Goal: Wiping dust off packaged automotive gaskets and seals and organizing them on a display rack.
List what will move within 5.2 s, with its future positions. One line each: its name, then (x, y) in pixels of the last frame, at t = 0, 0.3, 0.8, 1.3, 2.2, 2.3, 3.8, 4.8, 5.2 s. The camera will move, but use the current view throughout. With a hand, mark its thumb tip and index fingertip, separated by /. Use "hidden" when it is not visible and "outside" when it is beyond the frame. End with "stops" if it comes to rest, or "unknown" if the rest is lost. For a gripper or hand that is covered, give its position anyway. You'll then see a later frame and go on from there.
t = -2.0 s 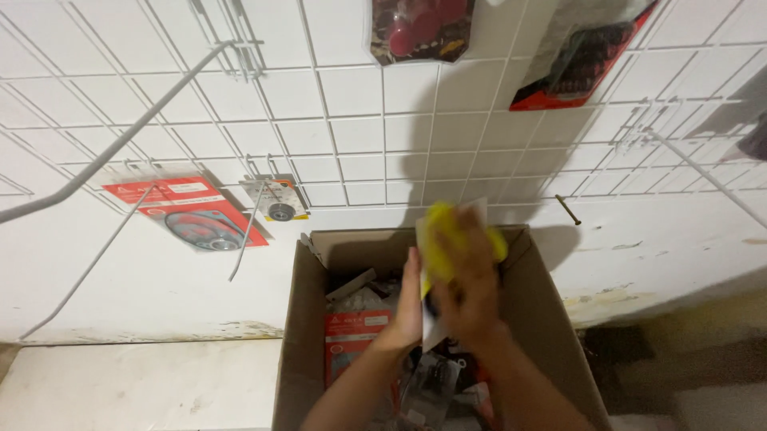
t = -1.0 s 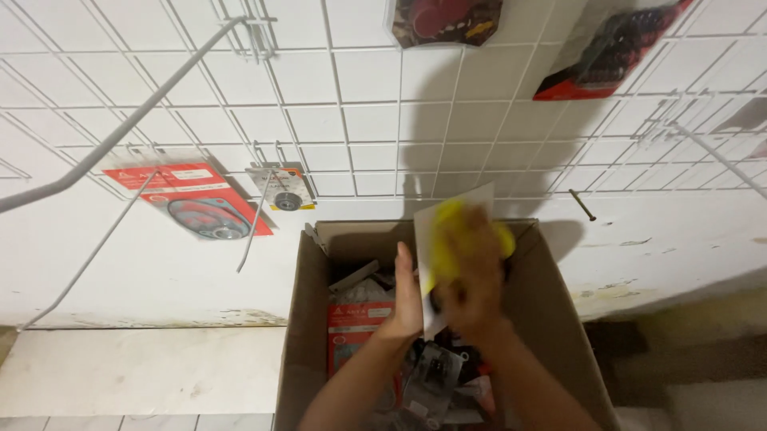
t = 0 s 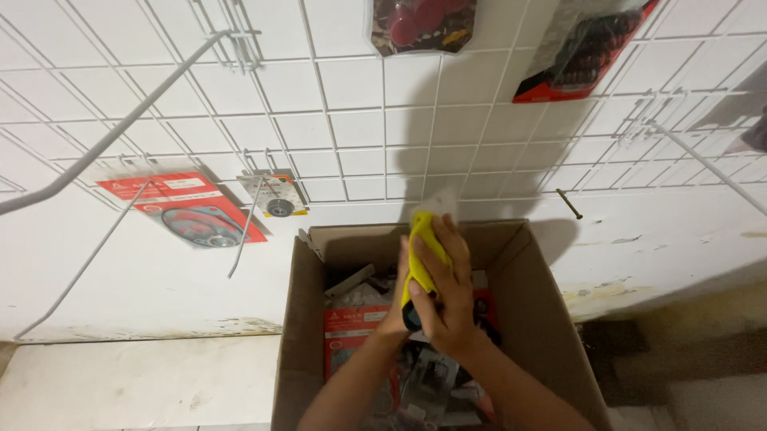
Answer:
yellow cleaning cloth: (423, 256) (434, 258) (519, 243) (478, 213) (456, 240) (442, 240) hidden hidden hidden
black and orange oil seal pack: (429, 251) (421, 246) (445, 237) (451, 240) (428, 228) (409, 225) (224, 117) hidden hidden
left hand: (419, 258)/(427, 230) (411, 256)/(416, 206) (428, 241)/(430, 220) (444, 250)/(454, 231) (407, 229)/(410, 218) (394, 209)/(388, 210) (119, 191)/outside unknown
right hand: (420, 272)/(424, 228) (419, 268)/(438, 214) (488, 231)/(510, 205) (474, 234)/(477, 198) (436, 254)/(421, 229) (428, 256)/(414, 233) (340, 224)/(348, 132) unknown

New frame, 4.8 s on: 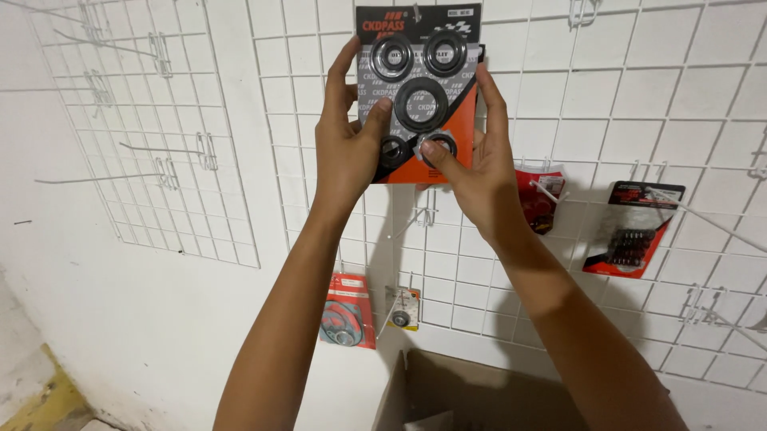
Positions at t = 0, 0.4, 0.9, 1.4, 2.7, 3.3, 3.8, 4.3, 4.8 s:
yellow cleaning cloth: hidden hidden hidden hidden (495, 420) (549, 335) (533, 362) (548, 342) (493, 349)
black and orange oil seal pack: (417, 96) (418, 80) (417, 81) (416, 64) hidden hidden hidden hidden hidden
red ASTA gasket pack: (449, 425) (449, 425) (449, 425) (449, 425) (449, 425) (534, 322) (525, 351) (513, 410) (533, 388)
left hand: (384, 107)/(357, 44) (385, 101)/(361, 38) (380, 102)/(365, 36) (374, 102)/(358, 48) (418, 374)/(420, 367) (519, 332)/(520, 306) (491, 363)/(506, 361) (467, 383)/(495, 389) (484, 377)/(499, 366)
right hand: (428, 150)/(478, 70) (427, 135)/(474, 57) (434, 127)/(466, 64) (434, 136)/(470, 76) (496, 415)/(492, 387) (553, 358)/(578, 326) (511, 369)/(566, 350) (530, 357)/(543, 325) (503, 365)/(505, 337)

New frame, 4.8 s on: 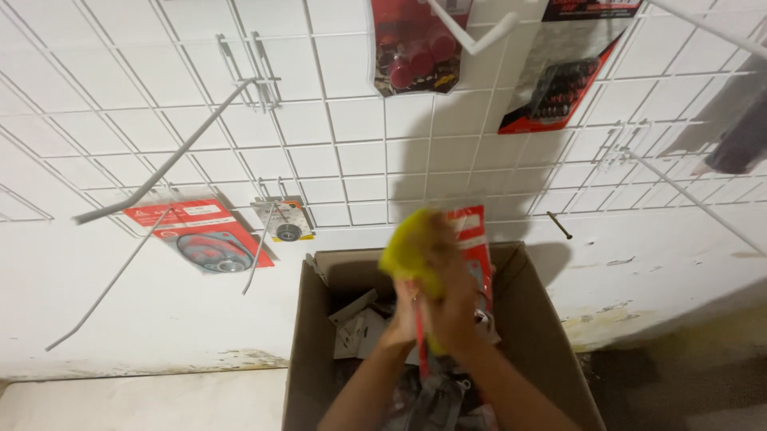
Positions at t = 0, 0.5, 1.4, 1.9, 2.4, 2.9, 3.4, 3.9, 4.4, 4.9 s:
yellow cleaning cloth: (415, 254) (412, 261) (464, 228) (458, 229) (412, 260) (445, 236) (453, 238) (410, 263) (458, 234) (434, 247)
red ASTA gasket pack: (461, 278) (429, 278) (437, 301) (441, 304) (457, 295) (430, 302) (437, 304) (446, 299) (435, 304) (432, 293)
left hand: (412, 271)/(427, 250) (402, 269)/(419, 253) (401, 286)/(414, 264) (387, 254)/(419, 261) (409, 265)/(421, 247) (389, 275)/(420, 270) (399, 268)/(426, 278) (386, 267)/(417, 269) (405, 273)/(434, 281) (386, 278)/(407, 271)
right hand: (428, 268)/(426, 238) (427, 272)/(425, 242) (447, 253)/(447, 219) (438, 261)/(438, 227) (424, 280)/(421, 243) (436, 261)/(430, 232) (447, 268)/(447, 238) (423, 281)/(420, 254) (444, 259)/(445, 226) (428, 278)/(431, 248)

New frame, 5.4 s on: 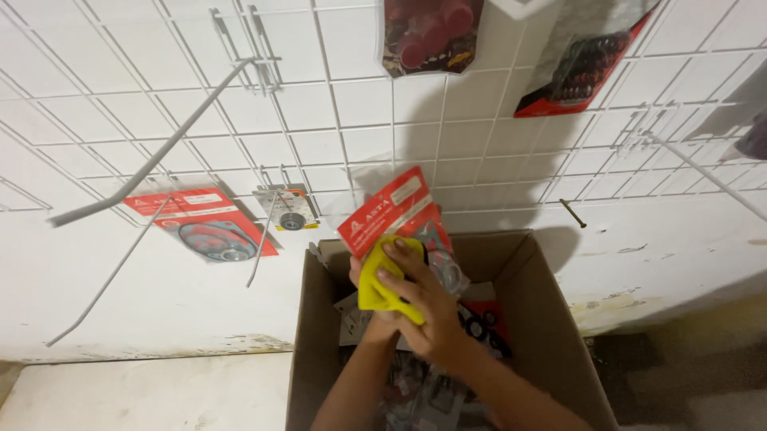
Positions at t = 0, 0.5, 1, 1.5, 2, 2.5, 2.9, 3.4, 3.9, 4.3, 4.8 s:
yellow cleaning cloth: (387, 277) (422, 239) (403, 272) (392, 305) (428, 267) (423, 284) (425, 290) (388, 295) (437, 245) (472, 227) (467, 248)
red ASTA gasket pack: (405, 245) (392, 252) (372, 246) (386, 237) (375, 240) (376, 240) (380, 244) (401, 242) (424, 270) (439, 281) (409, 267)
left hand: (345, 266)/(377, 235) (331, 266)/(365, 230) (327, 264)/(362, 230) (300, 295)/(331, 263) (286, 315)/(317, 281) (285, 317)/(315, 283) (307, 282)/(339, 245) (324, 262)/(355, 226) (366, 283)/(391, 242) (401, 287)/(431, 267) (390, 286)/(387, 276)
right hand: (401, 294)/(394, 259) (413, 276)/(409, 243) (400, 302)/(398, 276) (406, 315)/(388, 309) (436, 300)/(413, 292) (441, 315)/(418, 314) (431, 327)/(417, 322) (404, 312)/(378, 286) (437, 286)/(420, 251) (459, 259)/(455, 219) (460, 256)/(477, 210)

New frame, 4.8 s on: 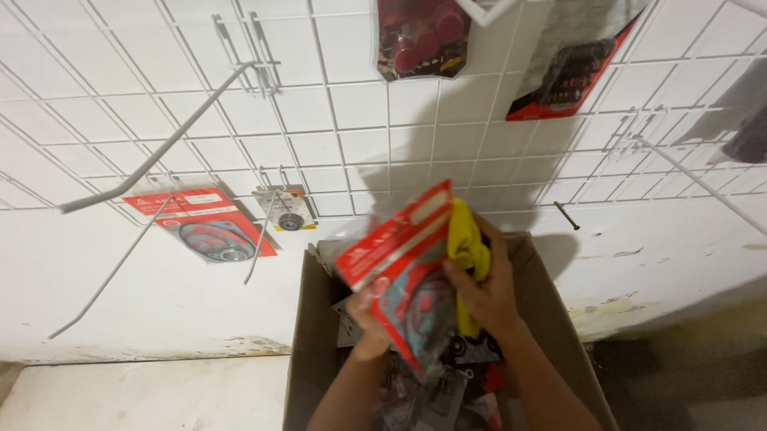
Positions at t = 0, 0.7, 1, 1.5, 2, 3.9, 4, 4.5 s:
yellow cleaning cloth: (467, 254) (447, 297) (440, 255) (469, 236) (415, 266) (433, 246) (403, 278) (387, 305)
red ASTA gasket pack: (410, 273) (382, 249) (416, 262) (451, 288) (466, 284) (388, 259) (400, 256) (374, 247)
left hand: (391, 293)/(389, 282) (403, 267)/(353, 208) (370, 261)/(415, 255) (411, 260)/(450, 250) (413, 254)/(445, 243) (334, 262)/(368, 228) (365, 278)/(371, 249) (300, 283)/(333, 234)
right hand: (460, 262)/(477, 216) (451, 311)/(453, 267) (428, 290)/(424, 248) (443, 259)/(451, 220) (423, 276)/(425, 240) (412, 281)/(410, 250) (400, 299)/(395, 263) (385, 324)/(372, 295)

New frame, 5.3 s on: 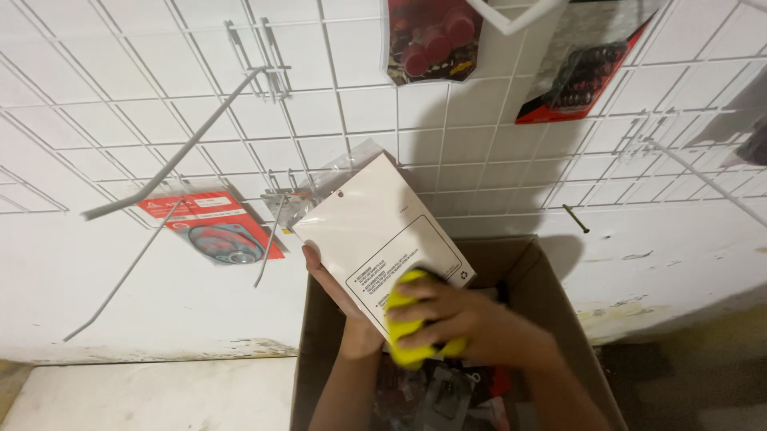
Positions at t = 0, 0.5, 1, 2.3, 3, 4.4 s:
yellow cleaning cloth: (417, 318) (450, 287) (421, 314) (431, 282) (467, 246) (423, 280)
red ASTA gasket pack: (383, 245) (379, 248) (391, 244) (449, 261) (451, 285) (442, 265)
left hand: (304, 254)/(347, 215) (305, 254)/(350, 214) (317, 260)/(354, 227) (377, 282)/(424, 254) (414, 290)/(460, 271) (377, 267)/(436, 234)
right hand: (429, 350)/(407, 341) (451, 330)/(425, 310) (435, 355)/(409, 343) (426, 324)/(413, 297) (449, 270)/(451, 242) (415, 312)/(409, 282)

